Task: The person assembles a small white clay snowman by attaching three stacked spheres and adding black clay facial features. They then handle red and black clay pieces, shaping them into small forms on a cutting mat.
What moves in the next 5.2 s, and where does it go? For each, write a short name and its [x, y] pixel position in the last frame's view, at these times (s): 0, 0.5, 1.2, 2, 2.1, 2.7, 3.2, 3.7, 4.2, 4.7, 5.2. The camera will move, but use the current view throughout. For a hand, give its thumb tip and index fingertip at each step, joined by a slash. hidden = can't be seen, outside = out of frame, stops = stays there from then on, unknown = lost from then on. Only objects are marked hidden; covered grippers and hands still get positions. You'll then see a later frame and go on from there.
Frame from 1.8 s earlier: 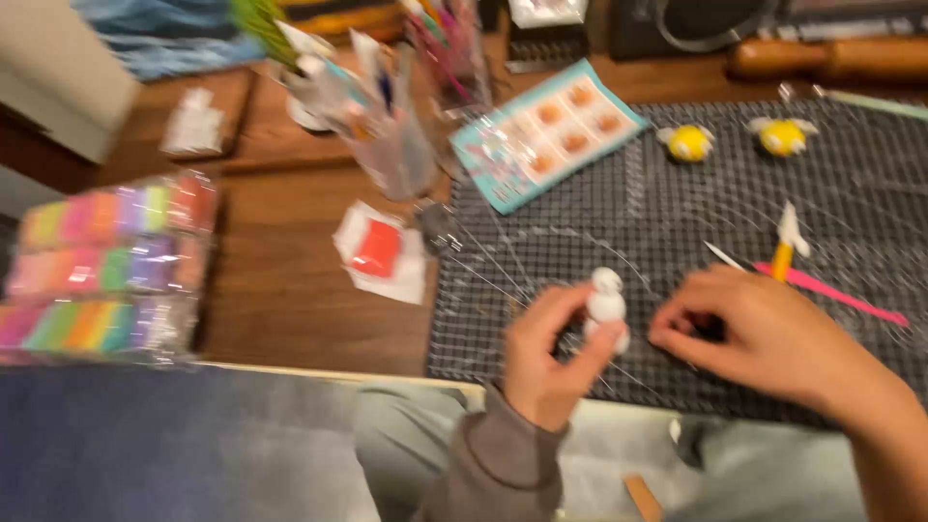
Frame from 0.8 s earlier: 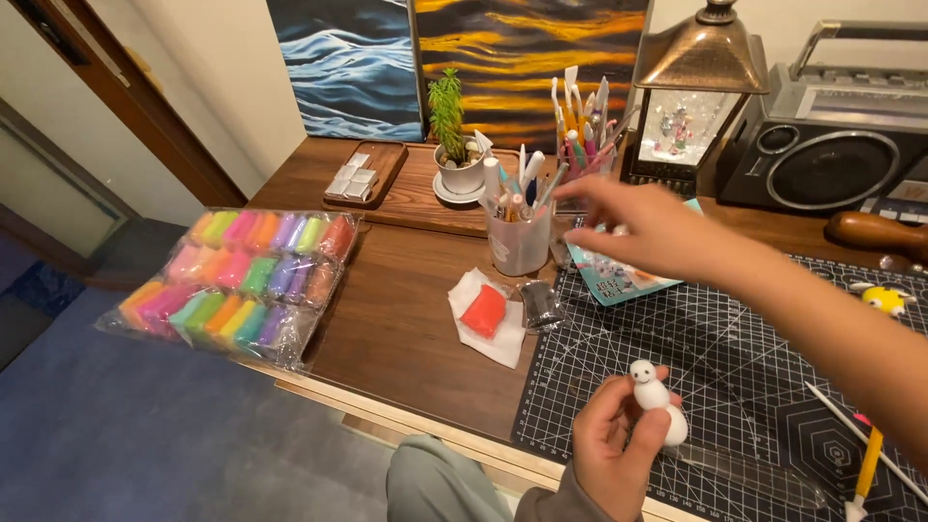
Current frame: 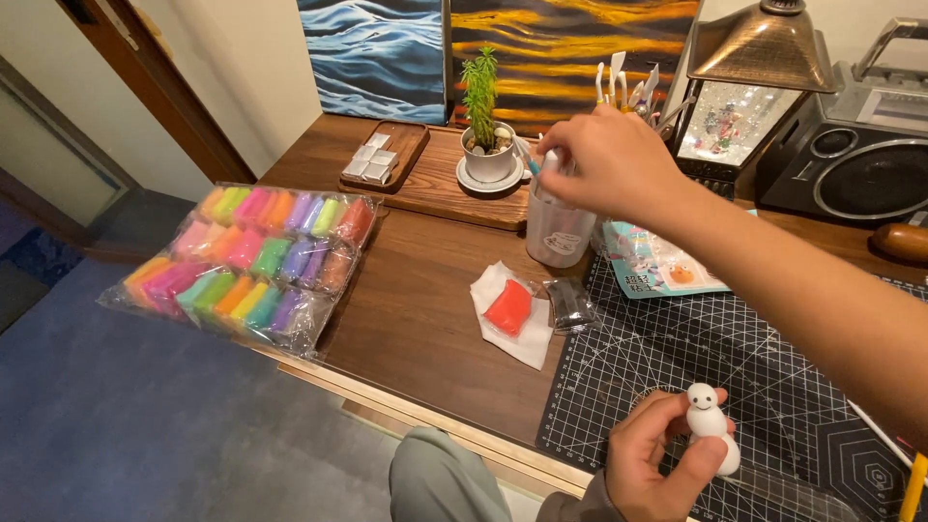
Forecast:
white clay snowman: [708, 423] [707, 431] [706, 432] [705, 434] [706, 436] [708, 441] [705, 442] [705, 443] [700, 439] [698, 438] [710, 437]
clear plastic modelling tool: hidden [565, 152] [582, 122] hidden hidden hidden hidden hidden hidden hidden hidden
left hand: [717, 437]/[717, 401] [718, 442]/[720, 399] [719, 443]/[720, 402] [720, 445]/[719, 407] [725, 448]/[722, 409] [725, 453]/[723, 415] [722, 457]/[724, 415] [726, 455]/[725, 415] [721, 454]/[719, 415] [718, 453]/[717, 414] [729, 450]/[727, 416]
right hand: [536, 170]/[544, 158] [581, 107]/[564, 106] [607, 44]/[603, 42] [678, 65]/[644, 62] [621, 118]/[629, 89] [638, 102]/[646, 86] [660, 113]/[596, 50] [675, 56]/[651, 63] [673, 79]/[676, 58] [700, 43]/[658, 31] [680, 146]/[667, 128]

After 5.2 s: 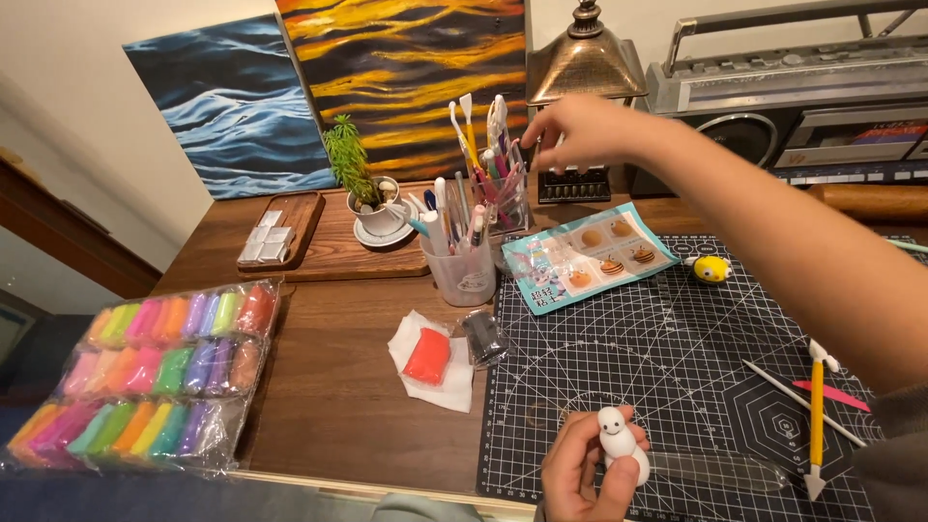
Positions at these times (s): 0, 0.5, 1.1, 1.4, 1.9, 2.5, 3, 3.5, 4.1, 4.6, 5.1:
white clay snowman: [618, 442] [621, 446] [620, 445] [620, 445] [612, 422] [635, 404] [661, 407] [665, 416] [643, 406] stops
left hand: [632, 453]/[631, 414] [635, 459]/[632, 420] [636, 456]/[631, 415] [637, 456]/[632, 416] [621, 433]/[622, 395] [676, 451]/[634, 375] [696, 461]/[634, 380] [697, 469]/[641, 389] [675, 459]/[623, 385] stops
right hand: [533, 167]/[521, 152] [507, 134]/[521, 139] [531, 118]/[518, 120] [550, 146]/[538, 127] [863, 413]/[840, 355] [892, 467]/[886, 429] [848, 491]/[849, 469] [787, 478]/[771, 458] [762, 481]/[743, 462] [755, 489]/[738, 462] [792, 478]/[775, 457]

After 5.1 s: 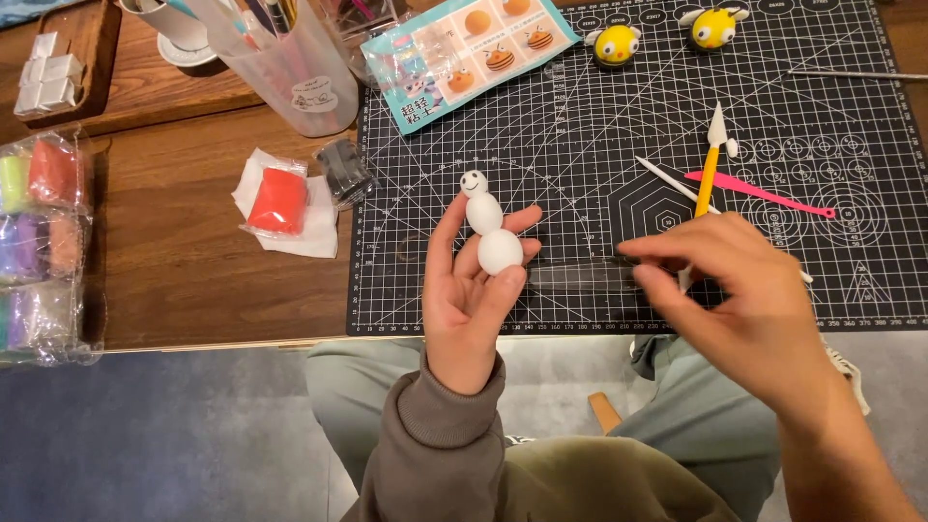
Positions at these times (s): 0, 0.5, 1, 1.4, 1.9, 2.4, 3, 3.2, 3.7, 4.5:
left hand: [516, 270]/[469, 196] [520, 273]/[473, 200] [521, 272]/[474, 197] [520, 272]/[475, 201] [520, 273]/[472, 198] [519, 274]/[471, 199] [515, 274]/[470, 198] [516, 274]/[470, 200] [515, 272]/[468, 199] [530, 283]/[479, 205]
right hand: [640, 273]/[626, 254] [711, 194]/[707, 182] [637, 255]/[625, 244] [601, 261]/[596, 263] [594, 260]/[608, 270] [591, 276]/[589, 264] [597, 250]/[583, 259] [591, 269]/[587, 268] [628, 233]/[625, 245] [730, 292]/[694, 296]

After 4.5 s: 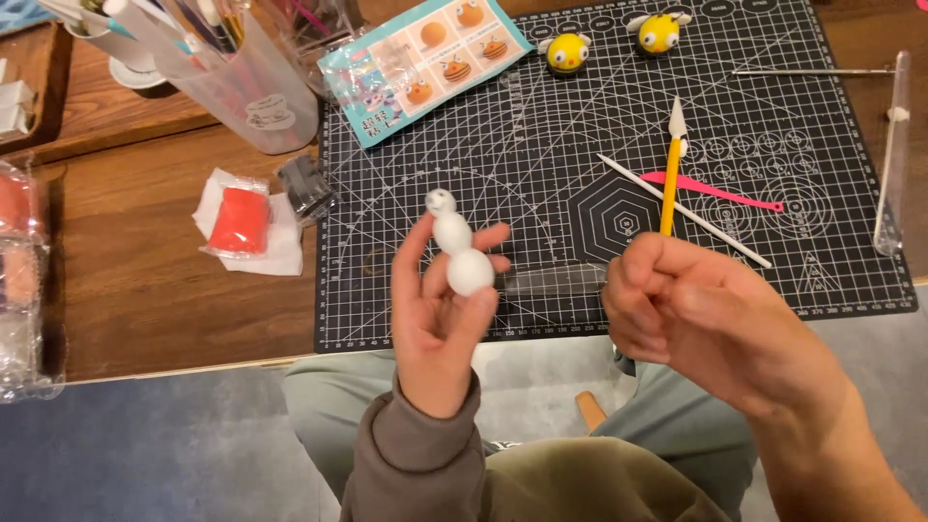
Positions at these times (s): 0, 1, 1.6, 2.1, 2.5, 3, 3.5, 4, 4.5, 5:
white clay snowman: [454, 238] [580, 401] [584, 404] [578, 364] [549, 44] [564, 33] [561, 31] [557, 40] stops
left hand: [488, 293]/[434, 220] [606, 501]/[537, 341] [603, 512]/[556, 333] [607, 468]/[555, 298] [571, 136]/outside [573, 110]/outside [570, 101]/outside [573, 116]/outside [569, 118]/outside [570, 124]/outside
right hand: [668, 295]/[639, 299] [629, 357]/[576, 299] [635, 355]/[587, 303] [620, 303]/[579, 272] outside [607, 10]/outside [606, 2]/outside [611, 23]/outside stops

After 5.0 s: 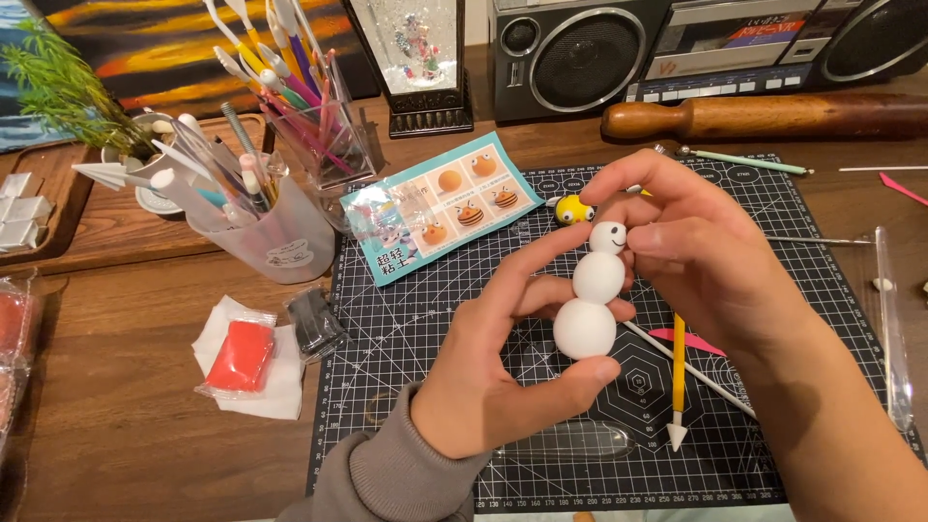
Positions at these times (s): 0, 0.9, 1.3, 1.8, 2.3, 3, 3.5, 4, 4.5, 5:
white clay snowman: [597, 281] [594, 282] [590, 308] [589, 314] [585, 312] [582, 311] [584, 314] [586, 317] [587, 319] [572, 297]
left hand: [611, 366]/[589, 230] [607, 364]/[587, 231] [603, 405]/[576, 239] [603, 408]/[576, 243] [601, 409]/[572, 244] [598, 408]/[570, 242] [604, 415]/[578, 247] [605, 417]/[571, 246] [604, 417]/[573, 250] [596, 391]/[553, 235]
right hand: [639, 240]/[592, 201] [641, 247]/[592, 203] [663, 336]/[677, 296] [636, 337]/[628, 290] [626, 331]/[628, 282] [661, 343]/[635, 284] [676, 356]/[660, 287] [662, 350]/[638, 286] [666, 347]/[629, 288] [699, 323]/[698, 262]

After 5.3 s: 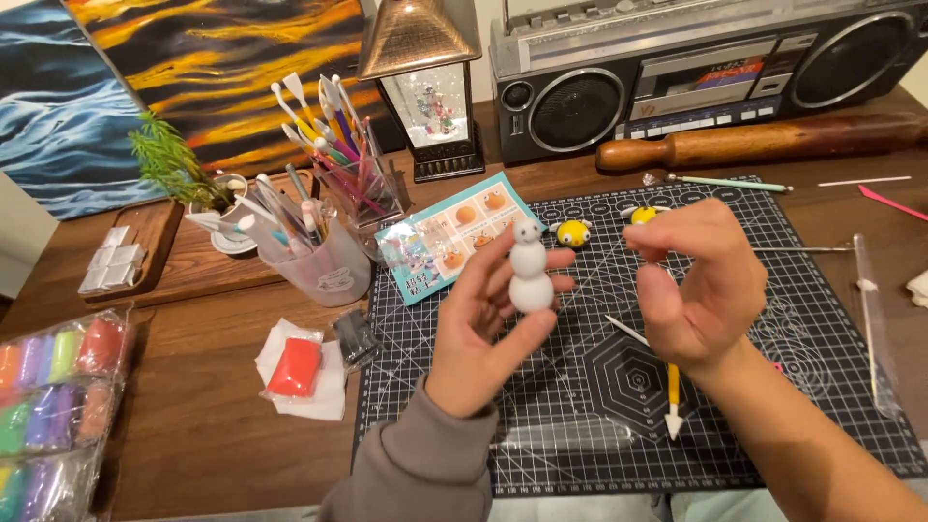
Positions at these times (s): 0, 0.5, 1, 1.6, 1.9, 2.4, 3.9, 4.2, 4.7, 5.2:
white clay snowman: [528, 262] [493, 332] [469, 351] [480, 353] [481, 352] [507, 355] [507, 353] [495, 349] [496, 366] [576, 453]
clear acrylic strip: [558, 431] [558, 431] [558, 431] [559, 445] [560, 450] [563, 440] [568, 438] stops
yellow sculpting tool with white tips: [674, 377] [674, 377] [674, 377] [674, 377] [674, 377] [674, 377] [674, 377] [660, 354] [678, 387] [677, 391]
left hand: [552, 314]/[524, 231] [513, 382]/[481, 304] [495, 393]/[455, 330] [508, 392]/[465, 328] [509, 391]/[466, 328] [524, 397]/[484, 326] [524, 396]/[481, 322] [518, 389]/[469, 322] [527, 414]/[475, 338] outside/[571, 411]
right hand: [652, 259]/[640, 237] [621, 431]/[620, 424] [604, 452]/[600, 415] [603, 453]/[613, 442] [606, 453]/[614, 447] [595, 450]/[580, 434] [576, 433]/[580, 438] [619, 406]/[615, 403] [688, 446]/[640, 442] outside/[687, 439]

